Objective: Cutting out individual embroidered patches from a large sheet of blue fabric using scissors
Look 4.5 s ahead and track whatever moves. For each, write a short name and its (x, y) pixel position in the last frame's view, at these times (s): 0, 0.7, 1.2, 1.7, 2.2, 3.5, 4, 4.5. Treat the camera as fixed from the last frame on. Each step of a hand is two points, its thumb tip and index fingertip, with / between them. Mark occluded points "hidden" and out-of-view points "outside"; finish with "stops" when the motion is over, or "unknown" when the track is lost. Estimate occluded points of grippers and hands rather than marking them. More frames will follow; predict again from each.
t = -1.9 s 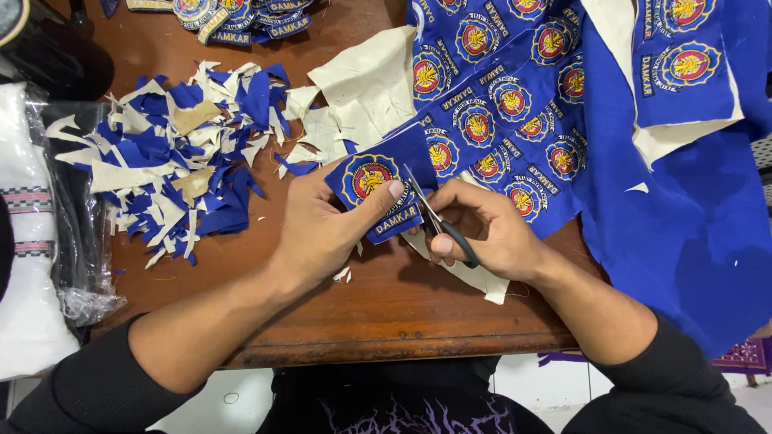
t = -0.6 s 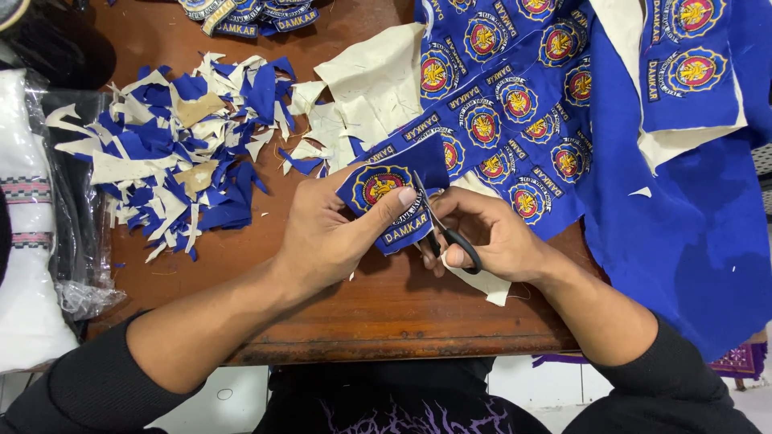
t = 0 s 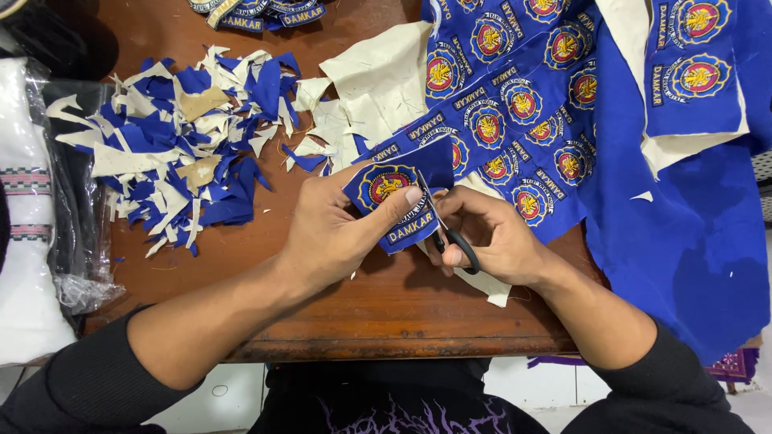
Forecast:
left hand: (408, 193)/(412, 190) (411, 190)/(411, 190) (415, 196)/(415, 200) (416, 194)/(415, 204) (421, 201)/(419, 211) (407, 190)/(406, 190) (409, 195)/(406, 206) (405, 195)/(403, 208)
right hand: (442, 253)/(430, 226) (443, 252)/(436, 227) (453, 255)/(436, 232) (455, 254)/(438, 231) (458, 249)/(443, 228) (451, 256)/(437, 232) stops

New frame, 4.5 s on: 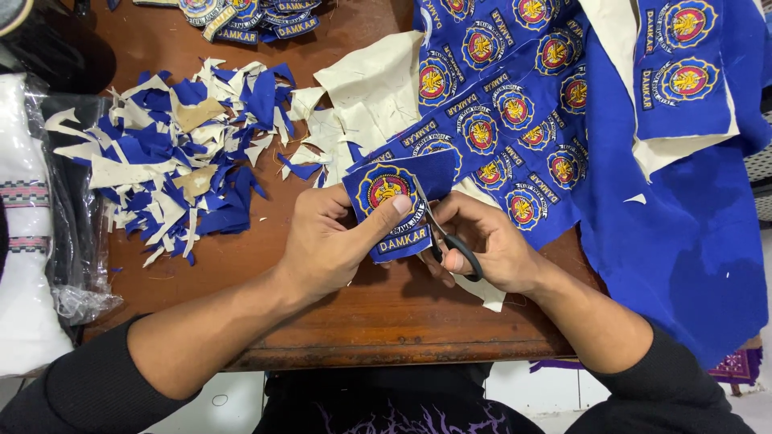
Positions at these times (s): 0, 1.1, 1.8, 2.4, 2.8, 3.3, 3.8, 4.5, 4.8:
blue fabric piece with one DAMKAR patch: (394, 201) (396, 205) (401, 215) (399, 215) (403, 221) stops
left hand: (400, 202)/(398, 214) (406, 200)/(406, 214) (415, 217)/(415, 232) (408, 205)/(412, 208) (419, 216)/(426, 228) (417, 215)/(419, 238) stops
right hand: (443, 264)/(429, 238) (449, 262)/(431, 236) (454, 270)/(429, 238) (454, 268)/(430, 239) (461, 276)/(429, 239) (461, 272)/(434, 240) (458, 269)/(434, 239) (458, 264)/(435, 238) (456, 264)/(436, 238)

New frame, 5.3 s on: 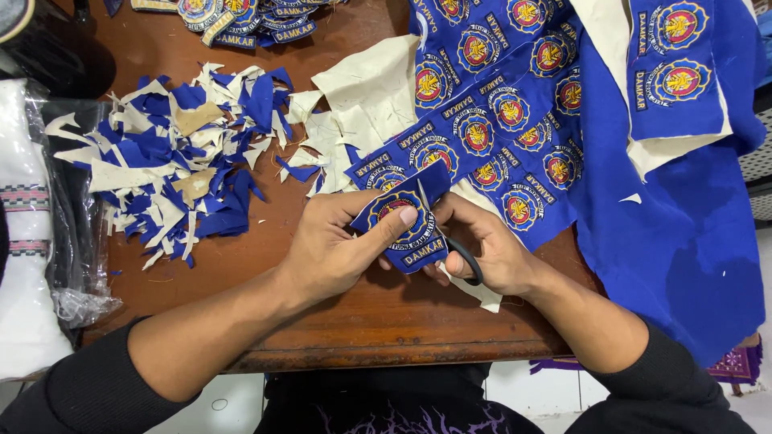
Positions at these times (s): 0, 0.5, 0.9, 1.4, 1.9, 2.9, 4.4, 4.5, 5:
left hand: (411, 215)/(411, 236) (415, 217)/(410, 242) (412, 217)/(410, 241) (409, 212)/(407, 236) (413, 213)/(411, 234) (412, 216)/(409, 240) (403, 209)/(409, 220) (402, 209)/(409, 220) (398, 208)/(402, 219)

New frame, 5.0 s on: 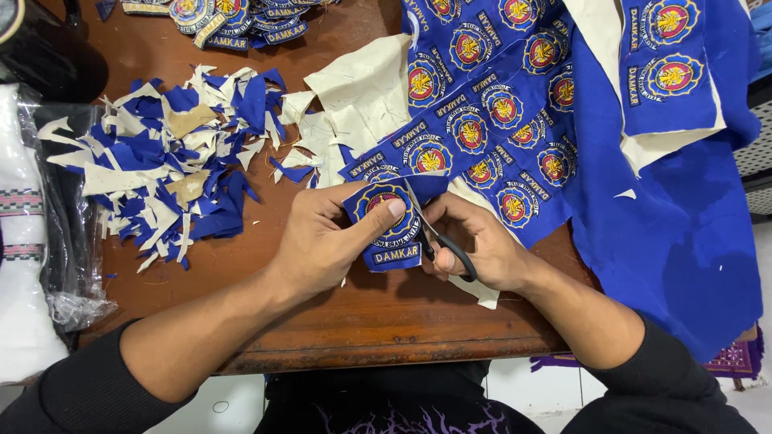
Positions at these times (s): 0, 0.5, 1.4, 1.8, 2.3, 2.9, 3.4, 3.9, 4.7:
blue fabric piece with one DAMKAR patch: (390, 217) (386, 216) (389, 216) (388, 216) (390, 221) (390, 223) (392, 227) stops
left hand: (391, 207)/(395, 218) (399, 203)/(395, 222) (391, 205)/(397, 213) (391, 204)/(397, 214) (398, 211)/(402, 221) (405, 212)/(408, 229) (409, 217)/(413, 234) (403, 215)/(408, 236) (409, 220)/(411, 246)

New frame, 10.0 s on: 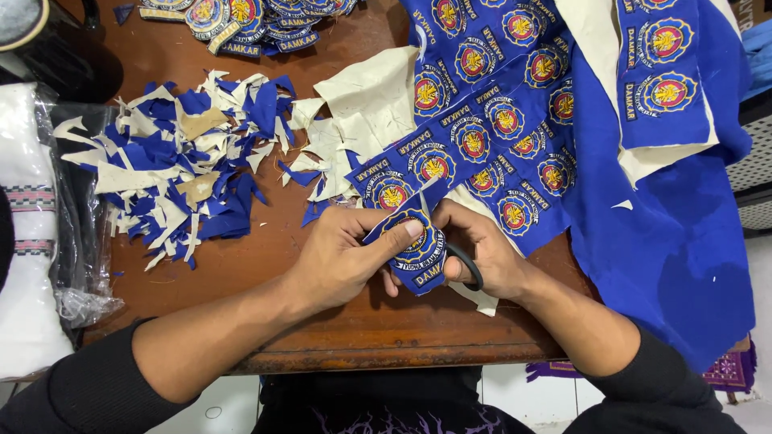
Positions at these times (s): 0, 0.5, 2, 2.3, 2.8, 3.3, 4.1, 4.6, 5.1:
black-handled scissors: (446, 246) (446, 246) (432, 229) (433, 224) (436, 227) (446, 235) (442, 237) (434, 219) (442, 221)
blue fabric piece with one DAMKAR patch: (408, 241) (408, 240) (387, 201) (387, 189) (365, 172) (404, 205) (416, 181) (406, 168) (359, 146)
left hand: (418, 227)/(416, 257) (418, 226)/(411, 259) (400, 191)/(395, 187) (397, 189)/(395, 181) (361, 167)/(371, 153) (431, 257)/(426, 208) (450, 291)/(421, 158) (442, 273)/(415, 146) (375, 172)/(368, 161)
right hand: (449, 266)/(434, 241) (449, 267)/(433, 242) (430, 257)/(419, 231) (429, 249)/(418, 226) (430, 257)/(419, 228) (421, 253)/(438, 221) (411, 269)/(441, 235) (426, 249)/(426, 215) (436, 237)/(435, 192)

